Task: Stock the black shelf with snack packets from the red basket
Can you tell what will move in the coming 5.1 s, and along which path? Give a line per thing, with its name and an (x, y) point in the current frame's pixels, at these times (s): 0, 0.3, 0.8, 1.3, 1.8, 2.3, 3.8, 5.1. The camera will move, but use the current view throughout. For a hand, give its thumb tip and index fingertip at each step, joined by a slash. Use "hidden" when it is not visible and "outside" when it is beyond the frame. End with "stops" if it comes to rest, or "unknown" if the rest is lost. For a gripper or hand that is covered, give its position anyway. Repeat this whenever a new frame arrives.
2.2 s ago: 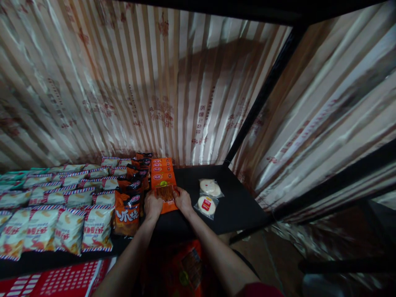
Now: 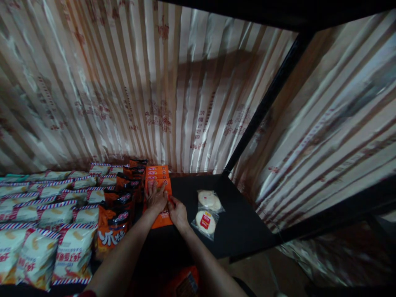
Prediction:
orange snack stick packet: (184, 283) (184, 283) (184, 283) (184, 283) (184, 283) (184, 283) (184, 283) outside
left hand: (165, 192)/(164, 184) (165, 193)/(162, 185) (165, 194)/(162, 186) (166, 195)/(162, 186) (165, 195)/(162, 185) (167, 196)/(165, 186) outside outside
right hand: (170, 202)/(168, 196) (171, 203)/(168, 197) (172, 205)/(168, 200) (171, 208)/(168, 202) (171, 207)/(168, 201) (175, 209)/(170, 203) outside/(175, 295) outside

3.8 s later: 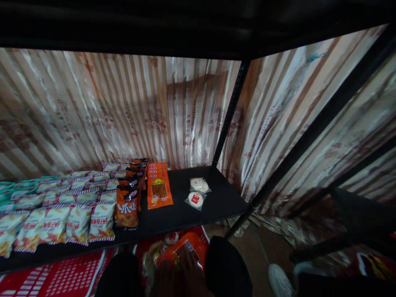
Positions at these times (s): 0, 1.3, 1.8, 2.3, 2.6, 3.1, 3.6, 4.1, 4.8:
orange snack stick packet: (183, 254) (178, 256) (175, 259) (172, 262) (173, 262) (170, 269) (171, 271) (174, 261) (167, 251)
left hand: (173, 286)/(173, 264) (167, 276)/(168, 271) (162, 273)/(164, 263) (167, 275)/(168, 256) (171, 279)/(176, 266) (166, 274)/(167, 272) (157, 251)/(155, 254) (164, 255)/(163, 250) (157, 243)/(157, 243)
right hand: (184, 273)/(177, 256) (176, 284)/(176, 262) (172, 286)/(170, 266) unknown

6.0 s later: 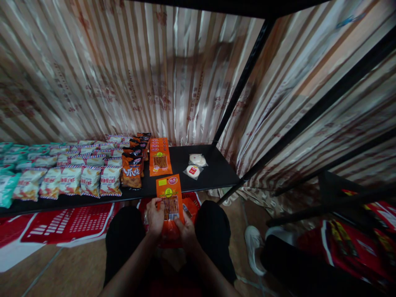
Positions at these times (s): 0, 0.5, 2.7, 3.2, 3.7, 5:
orange snack stick packet: (170, 205) (170, 204) (163, 203) (162, 199) (162, 188) (162, 174)
left hand: (161, 202)/(160, 201) (163, 206)/(166, 202) (157, 199)/(160, 204) (156, 198)/(155, 197) (152, 190)/(153, 184) (152, 177)/(152, 172)
right hand: (175, 215)/(173, 207) (173, 216)/(172, 206) (174, 210)/(173, 205) (173, 202)/(173, 197) (172, 190)/(171, 186) (171, 175)/(172, 171)

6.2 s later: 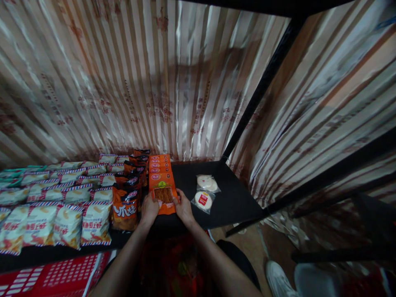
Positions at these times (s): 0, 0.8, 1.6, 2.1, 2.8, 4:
left hand: (154, 199)/(153, 192) (162, 195)/(161, 187) (168, 186)/(166, 178) (168, 187)/(166, 178) (169, 187)/(168, 179) (175, 182)/(173, 174)

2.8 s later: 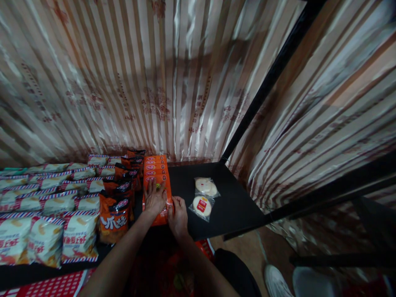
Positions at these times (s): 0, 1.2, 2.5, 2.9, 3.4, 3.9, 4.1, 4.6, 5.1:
left hand: (164, 192)/(164, 182) (171, 186)/(170, 177) (170, 186)/(169, 177) (169, 198)/(169, 190) (172, 214)/(174, 207) (170, 233)/(175, 223) (169, 243)/(174, 230) (171, 279)/(175, 257) outside/(160, 278)
right hand: (173, 207)/(170, 198) (172, 206)/(171, 195) (172, 207)/(171, 195) (174, 206)/(172, 196) (177, 214)/(172, 204) (180, 229)/(174, 218) (180, 238)/(173, 225) (177, 273)/(170, 255) (176, 288)/(175, 267)

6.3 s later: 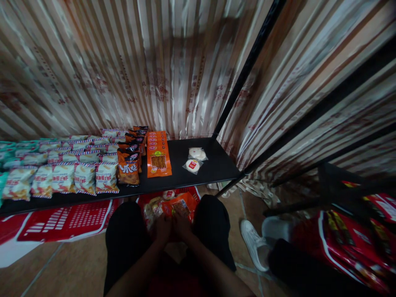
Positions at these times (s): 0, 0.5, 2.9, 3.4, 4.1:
orange snack stick packet: (175, 209) (175, 209) (169, 203) (170, 204) (174, 203)
right hand: (174, 218)/(172, 214) (177, 215)/(177, 202) (175, 209)/(172, 207) (176, 210)/(174, 208) (174, 213)/(173, 212)

